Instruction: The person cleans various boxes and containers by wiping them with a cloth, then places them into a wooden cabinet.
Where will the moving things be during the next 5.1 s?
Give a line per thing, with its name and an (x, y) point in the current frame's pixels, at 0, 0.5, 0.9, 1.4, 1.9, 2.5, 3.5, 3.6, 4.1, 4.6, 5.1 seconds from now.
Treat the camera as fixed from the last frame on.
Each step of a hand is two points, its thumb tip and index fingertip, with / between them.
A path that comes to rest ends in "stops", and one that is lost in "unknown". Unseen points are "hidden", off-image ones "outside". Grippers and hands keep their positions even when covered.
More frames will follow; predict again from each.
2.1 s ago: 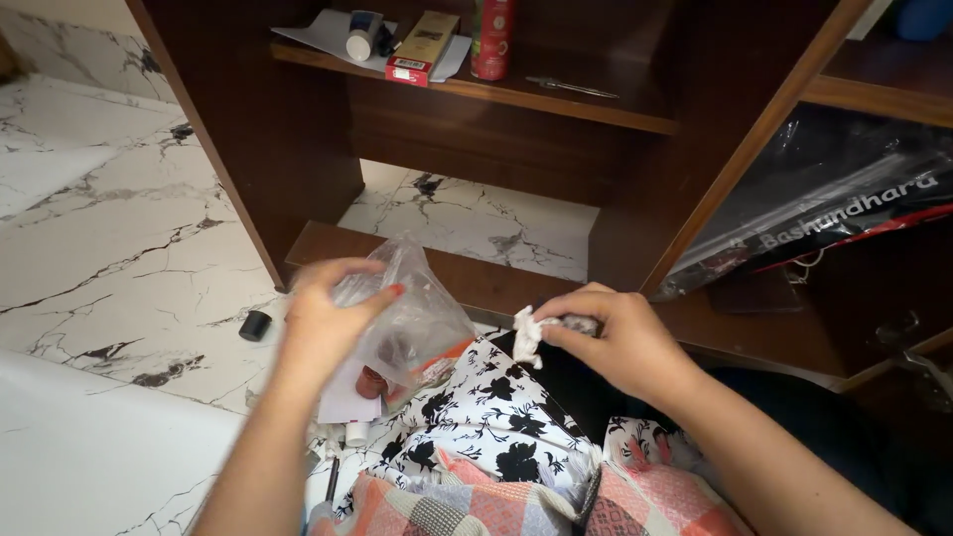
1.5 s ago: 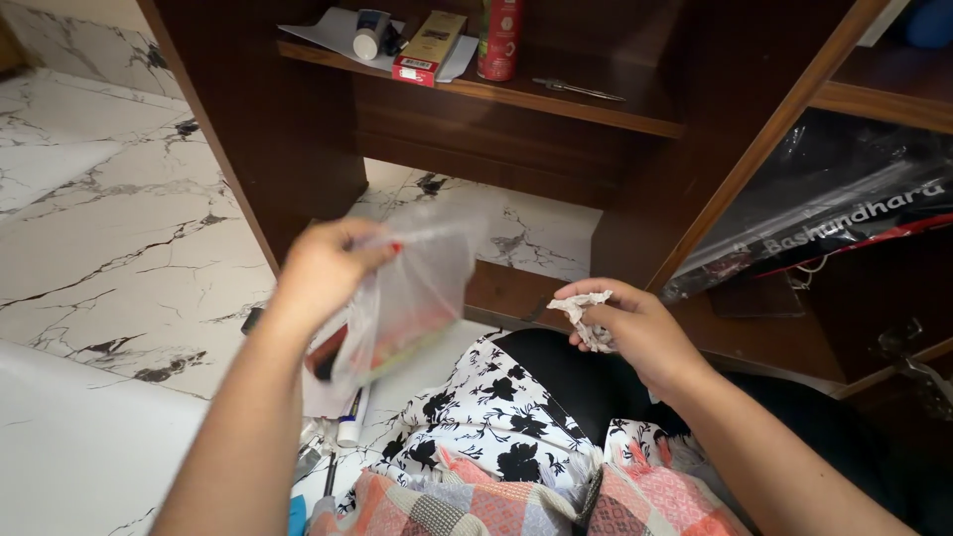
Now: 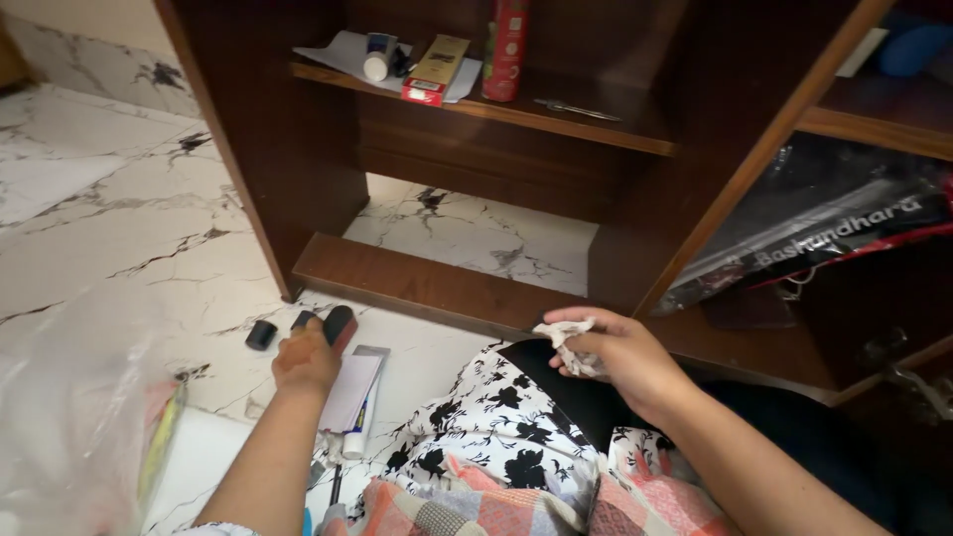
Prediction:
crumpled white wiping cloth: (572, 342) (499, 277) (431, 309) (560, 278) (524, 200) hidden (534, 301) (536, 301) (546, 304) (556, 307) (567, 310)
red oval hinged case with black base: (338, 328) (414, 317) (492, 313) (506, 265) (519, 277) (463, 236) (514, 309) (514, 309) (534, 293) (535, 287) (514, 255)
left hand: (346, 342)/(322, 327) (417, 328)/(391, 291) (467, 332)/(441, 285) (402, 274)/(415, 263) (442, 286)/(482, 282) (375, 254)/(415, 244) (477, 293)/(492, 299) (468, 288)/(492, 298) (444, 265)/(493, 293) (457, 278)/(491, 269) (449, 282)/(467, 246)
right hand: (571, 340)/(549, 323) (506, 296)/(485, 255) (489, 325)/(431, 284) (567, 279)/(548, 252) (547, 226)/(520, 181) (496, 367)/(439, 347) (496, 292)/(502, 309) (501, 286)/(497, 301) (560, 252)/(516, 264) (569, 244)/(525, 260) (576, 237)/(541, 267)

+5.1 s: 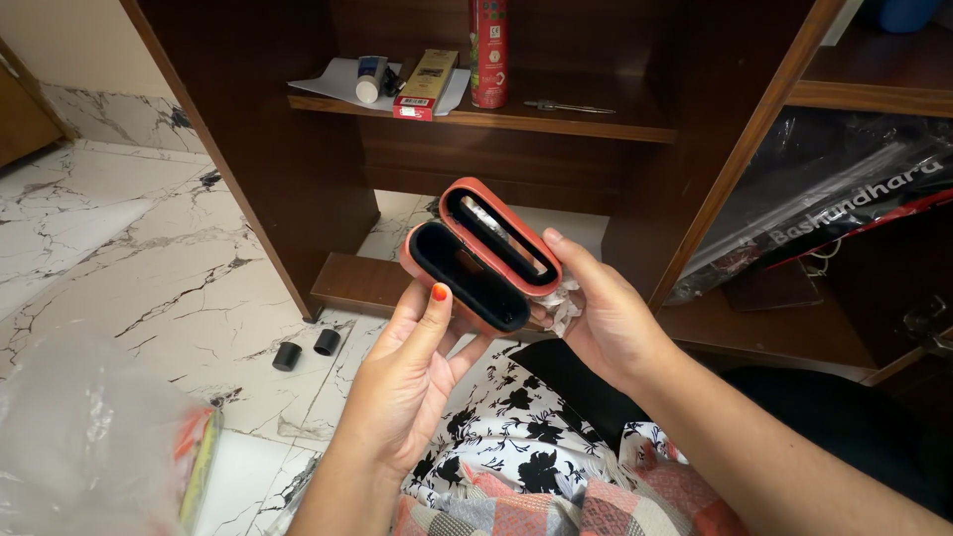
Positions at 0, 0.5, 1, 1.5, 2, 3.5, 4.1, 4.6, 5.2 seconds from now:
crumpled white wiping cloth: (558, 307) (555, 306) (551, 311) (533, 343) (518, 345) (488, 260) (467, 341) (463, 282) (489, 299)
red oval hinged case with black base: (481, 258) (469, 261) (468, 262) (452, 291) (453, 307) (458, 319) (397, 275) (454, 292) (398, 290)
left hand: (437, 288)/(457, 253) (435, 293)/(450, 263) (424, 294)/(444, 258) (436, 293)/(442, 279) (451, 305)/(451, 288) (452, 301)/(457, 267) (366, 262)/(386, 230) (402, 260)/(460, 242) (363, 250)/(396, 248)
right hand: (560, 235)/(530, 267) (549, 239)/(521, 272) (545, 241)/(516, 278) (507, 291)/(478, 303) (471, 371)/(471, 311) (514, 289)/(486, 246) (467, 352)/(448, 357) (495, 301)/(463, 258) (507, 315)/(484, 287)

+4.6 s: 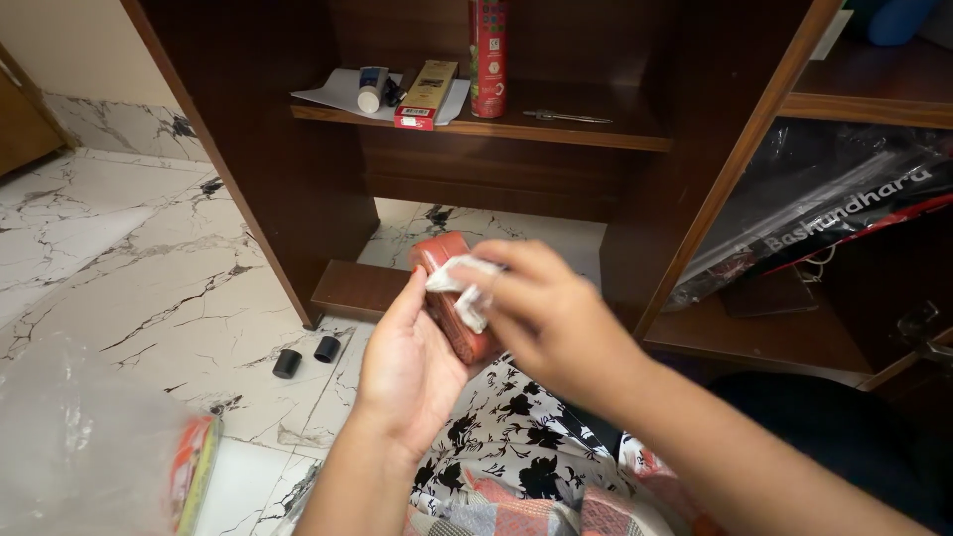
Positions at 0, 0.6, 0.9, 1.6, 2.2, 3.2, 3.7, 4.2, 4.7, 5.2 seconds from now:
crumpled white wiping cloth: (463, 287) (489, 304) (449, 326) (454, 339) (482, 290) (482, 345) (509, 328) (537, 260) (480, 354) (453, 383)
red oval hinged case with black base: (454, 298) (400, 295) (430, 309) (447, 324) (505, 375) (430, 289) (466, 312) (457, 373) (198, 503) hidden
left hand: (404, 266)/(460, 249) (365, 256)/(397, 255) (377, 265)/(438, 257) (414, 275)/(435, 266) (471, 286)/(505, 290) (444, 313)/(424, 256) (507, 379)/(464, 274) (480, 399)/(460, 330) (231, 492)/(194, 469) outside
right hand: (495, 306)/(464, 264) (506, 319)/(483, 292) (477, 341)/(447, 308) (480, 357)/(454, 327) (503, 298)/(486, 279) (485, 337)/(471, 337) (522, 321)/(504, 329) (562, 265)/(534, 271) (497, 347)/(477, 351) (467, 378)/(446, 382)

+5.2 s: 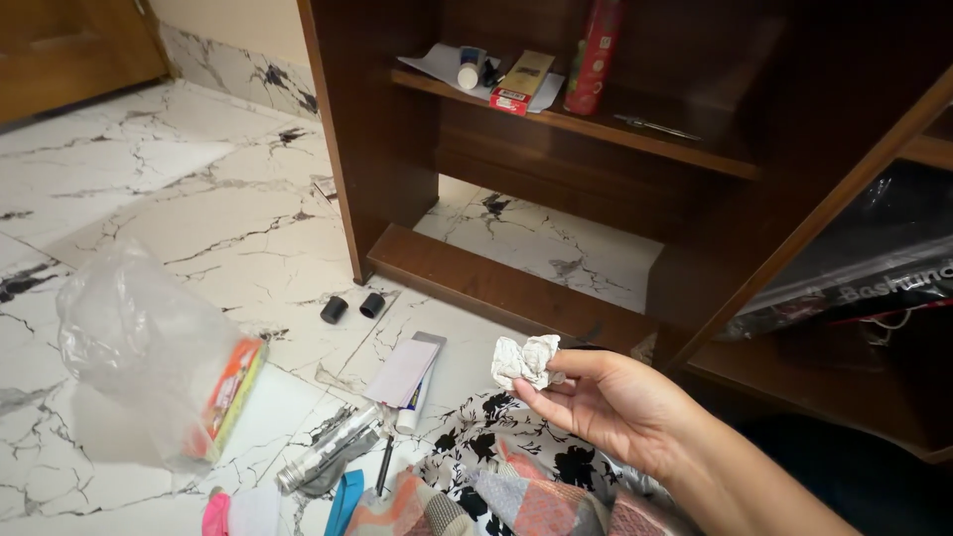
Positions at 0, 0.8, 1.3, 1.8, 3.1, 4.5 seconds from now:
crumpled white wiping cloth: (526, 360) (543, 363) (585, 287) (559, 314) (538, 295) hidden
clear tube with white cap: (329, 448) (313, 406) (453, 329) (532, 297) (580, 398) (737, 326)
left hand: (289, 504)/(260, 462) (332, 411)/(306, 375) (478, 333)/(418, 254) (539, 314)/(462, 236) (503, 272)/(554, 261) (731, 373)/(711, 283)
right hand: (542, 358)/(517, 358) (561, 357)/(535, 357) (599, 304)/(572, 278) (575, 320)/(559, 283) (561, 316)/(551, 275) (621, 333)/(597, 338)

